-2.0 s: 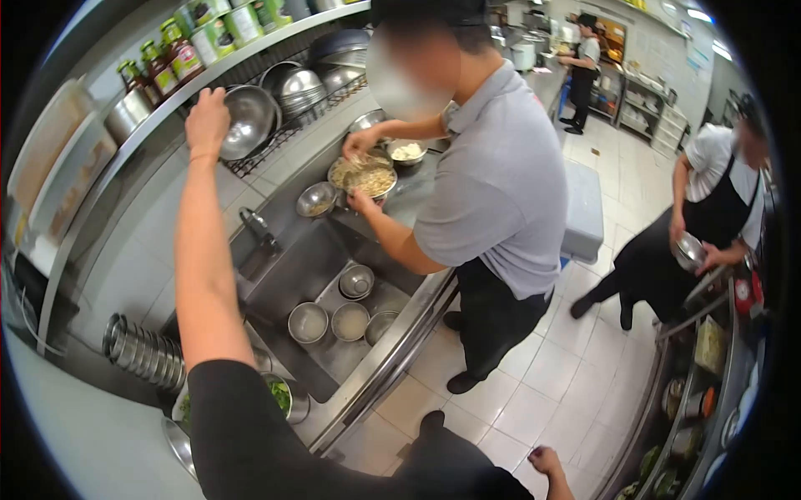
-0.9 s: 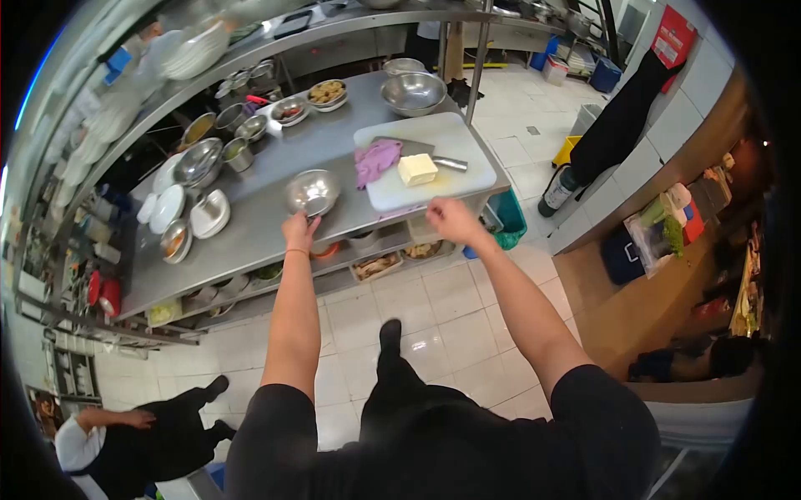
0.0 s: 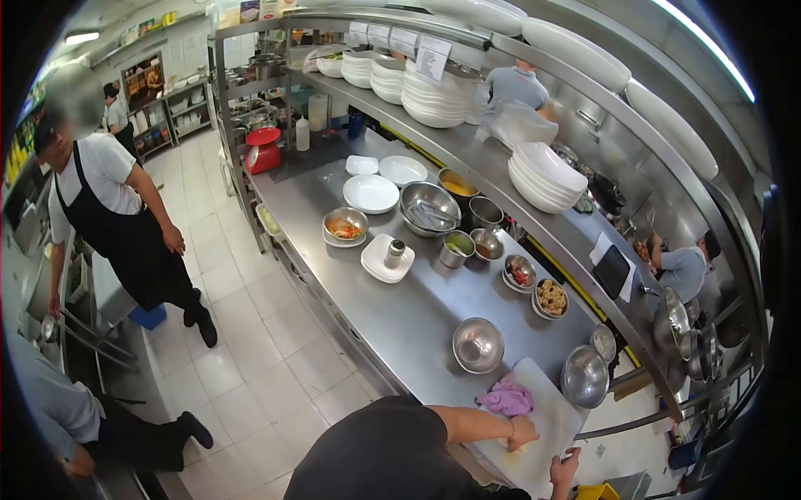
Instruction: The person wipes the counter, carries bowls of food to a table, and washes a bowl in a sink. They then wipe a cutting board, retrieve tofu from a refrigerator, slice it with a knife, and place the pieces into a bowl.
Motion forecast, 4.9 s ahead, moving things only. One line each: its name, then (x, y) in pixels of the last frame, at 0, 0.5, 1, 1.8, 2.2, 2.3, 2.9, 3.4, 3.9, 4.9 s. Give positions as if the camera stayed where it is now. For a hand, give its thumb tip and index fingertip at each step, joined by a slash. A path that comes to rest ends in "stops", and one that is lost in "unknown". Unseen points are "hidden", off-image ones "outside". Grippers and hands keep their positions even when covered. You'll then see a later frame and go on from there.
block of tofu: (518, 440) (466, 423) (272, 358) (281, 351) (446, 429) (484, 427) (537, 416) (546, 400) (529, 356) (496, 327)
steel cleaver: (539, 435) (540, 456) (527, 461) (539, 463) (534, 462) (542, 463) (570, 432) (542, 400) (574, 378) (515, 328)
left hand: (506, 446)/(528, 434) (482, 406)/(488, 412) (286, 355)/(292, 357) (295, 345)/(300, 348) (445, 403)/(453, 412) (471, 396)/(486, 410) (527, 386)/(537, 384) (530, 370)/(537, 376) (520, 328)/(520, 338) (496, 318)/(501, 325)
right hand: (555, 456)/(567, 449) (532, 470)/(538, 468) (517, 479)/(522, 478) (545, 485)/(545, 489) (530, 485)/(532, 486) (524, 486)/(526, 486) (538, 470)/(548, 461) (515, 433)/(523, 428) (551, 410)/(557, 406) (491, 378)/(499, 375)

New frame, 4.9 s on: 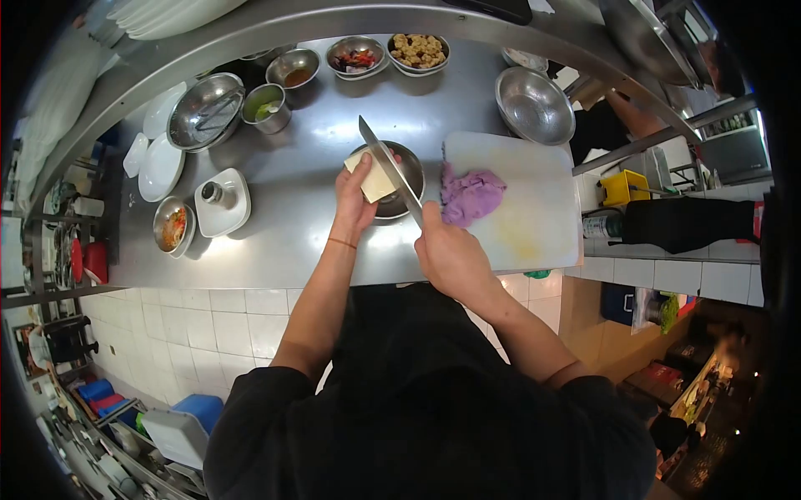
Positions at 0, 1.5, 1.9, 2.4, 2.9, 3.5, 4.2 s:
block of tofu: (372, 175) (375, 171) (369, 171) (366, 172) (367, 167) (366, 169) (382, 160)
steel cleaver: (392, 171) (385, 154) (378, 156) (375, 157) (373, 154) (368, 138) (365, 159)
left hand: (367, 151)/(384, 145) (368, 149)/(381, 144) (366, 150)/(378, 144) (358, 154)/(375, 147) (359, 150)/(375, 140) (352, 147)/(377, 138) (343, 143)/(388, 134)
right hand: (426, 237)/(432, 224) (428, 223)/(431, 209) (420, 220)/(419, 209) (404, 212)/(412, 201) (413, 213)/(415, 199) (418, 217)/(422, 203) (403, 227)/(407, 212)

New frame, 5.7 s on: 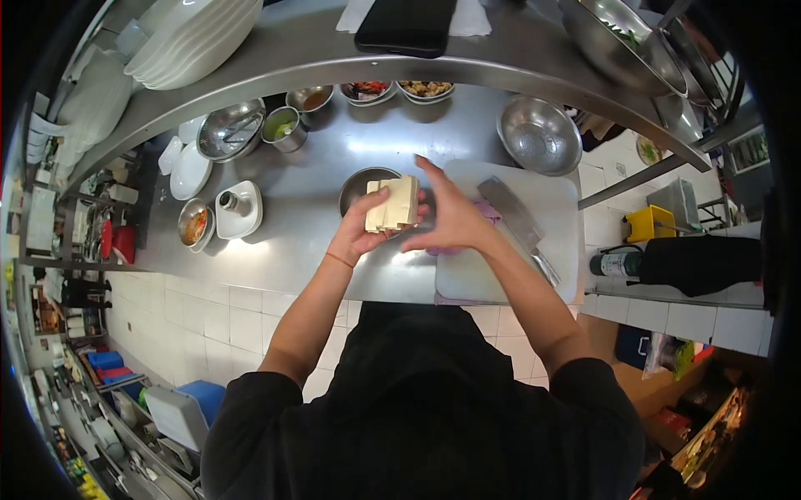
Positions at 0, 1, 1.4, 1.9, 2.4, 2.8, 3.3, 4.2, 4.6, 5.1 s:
block of tofu: (392, 204) (376, 206) (368, 220) (369, 222) (361, 218) (360, 217) (347, 227) (346, 216) (351, 213) (350, 209)
steel cleaver: (516, 221) (516, 221) (517, 212) (385, 220) (370, 213) (371, 208) (382, 198) (368, 212) (368, 209) (365, 206)
left hand: (385, 185)/(407, 182) (368, 190)/(389, 184) (370, 213)/(382, 197) (370, 221)/(377, 201) (363, 219)/(366, 197) (363, 215)/(368, 199) (346, 214)/(361, 210) (343, 213)/(365, 195) (349, 215)/(369, 188) (352, 210)/(367, 186)
right hand: (412, 236)/(420, 169) (420, 227)/(433, 164) (531, 253)/(539, 236) (447, 239)/(451, 234) (432, 230)/(435, 222) (423, 225)/(425, 216) (407, 214)/(416, 217) (421, 225)/(428, 223) (421, 223)/(428, 220) (406, 218)/(413, 212)

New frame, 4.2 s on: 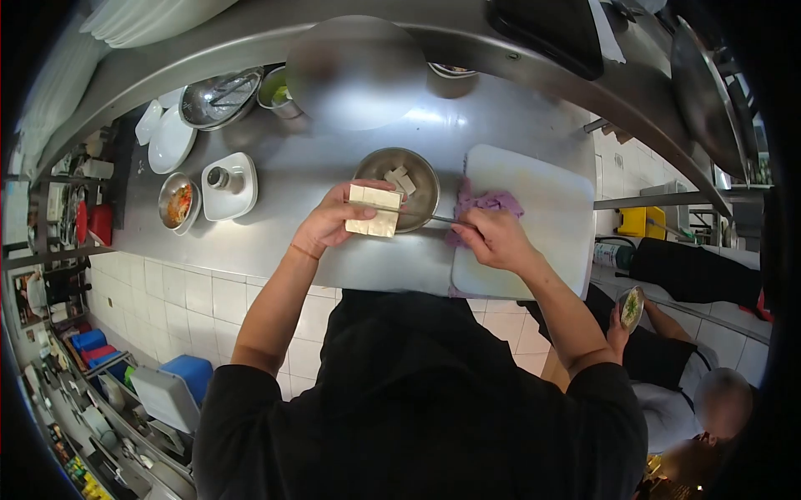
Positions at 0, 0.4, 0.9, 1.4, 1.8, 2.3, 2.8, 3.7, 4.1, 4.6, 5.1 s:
block of tofu: (373, 210) (381, 208) (380, 204) (382, 203) (378, 211) (362, 216) (372, 211) (395, 214) stops
steel cleaver: (407, 212) (406, 209) (398, 202) (388, 195) (403, 179) (412, 192) (429, 189) (401, 190) (394, 194) (379, 198) (386, 173)
left hand: (372, 208)/(394, 184) (381, 212)/(402, 178) (386, 206)/(400, 176) (381, 197)/(407, 172) (375, 202)/(387, 169) (359, 206)/(379, 192) (364, 186)/(389, 187) (383, 180)/(413, 180) (382, 165)/(426, 183) (362, 167)/(415, 164) (353, 188)/(369, 194)
right hand: (458, 227)/(465, 224) (458, 224)/(466, 221) (438, 213)/(445, 207) (420, 207)/(425, 199) (426, 201)/(432, 197) (425, 196)/(430, 208) (445, 216)/(449, 212) (432, 219)/(440, 213) (433, 218)/(432, 204) (417, 220)/(431, 206) (425, 197)/(438, 202)

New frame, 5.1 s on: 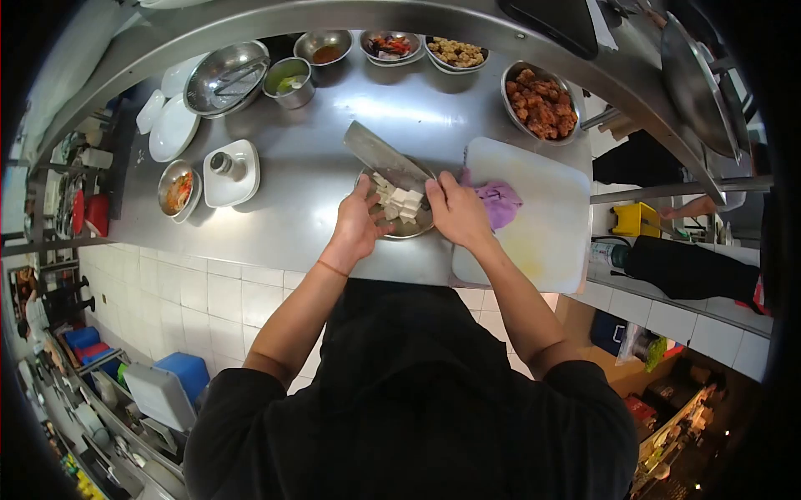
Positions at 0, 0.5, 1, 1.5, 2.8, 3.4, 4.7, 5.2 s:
small steel bowl: (396, 199) (413, 204) (410, 209) (416, 156) (427, 208) stops
block of tofu: (399, 201) (399, 201) (401, 206) (409, 155) (431, 209) stops
steel cleaver: (390, 161) (417, 180) (549, 201) (558, 200) stops
purple cloth: (494, 203) (494, 203) (494, 203) (484, 226) (517, 248) (524, 244) stops
steel bowl of chopped vegetables on a white dish: (179, 190) (179, 190) (179, 190) (179, 190) (179, 190) (179, 231) (448, 126) (474, 119)
left hand: (358, 173)/(373, 181) (377, 193)/(374, 183) (372, 186)/(355, 175) (391, 183)/(384, 173) (181, 224)/(180, 223) (168, 250)/(174, 236) (421, 116)/(416, 115) (482, 113)/(476, 102)
right hand: (429, 183)/(442, 188) (442, 190)/(441, 200) (574, 236)/(578, 224) (500, 234)/(498, 224) (490, 231)/(499, 222) (253, 163)/(255, 167) (524, 108)/(526, 102) (494, 103)/(491, 92)

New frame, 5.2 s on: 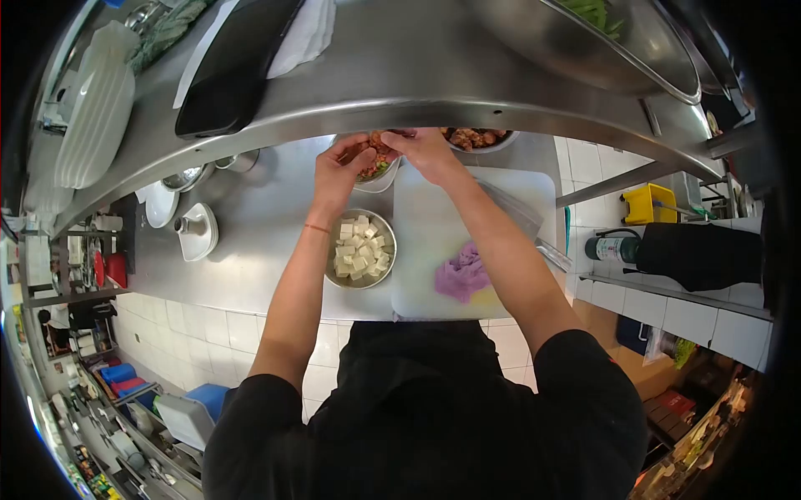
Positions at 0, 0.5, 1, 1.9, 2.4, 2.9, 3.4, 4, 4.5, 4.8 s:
fried chicken piece: hidden hidden hidden hidden hidden (366, 144) (325, 148) (317, 147) (340, 145) hidden
left hand: (371, 148)/(368, 136) (338, 138)/(336, 130) (423, 107)/(422, 96) (334, 134)/(330, 121) (428, 121)/(423, 109) (381, 144)/(380, 132) (331, 152)/(326, 145) (336, 147)/(327, 136) (352, 147)/(345, 134) (354, 151)/(339, 140)
right hand: (385, 132)/(382, 120) (376, 125)/(380, 116) (472, 129)/(474, 119) (372, 123)/(383, 126) (485, 112)/(487, 101) (424, 120)/(420, 121) (369, 122)/(371, 128) (376, 113)/(377, 120) (349, 136)/(356, 129) (433, 112)/(431, 100)

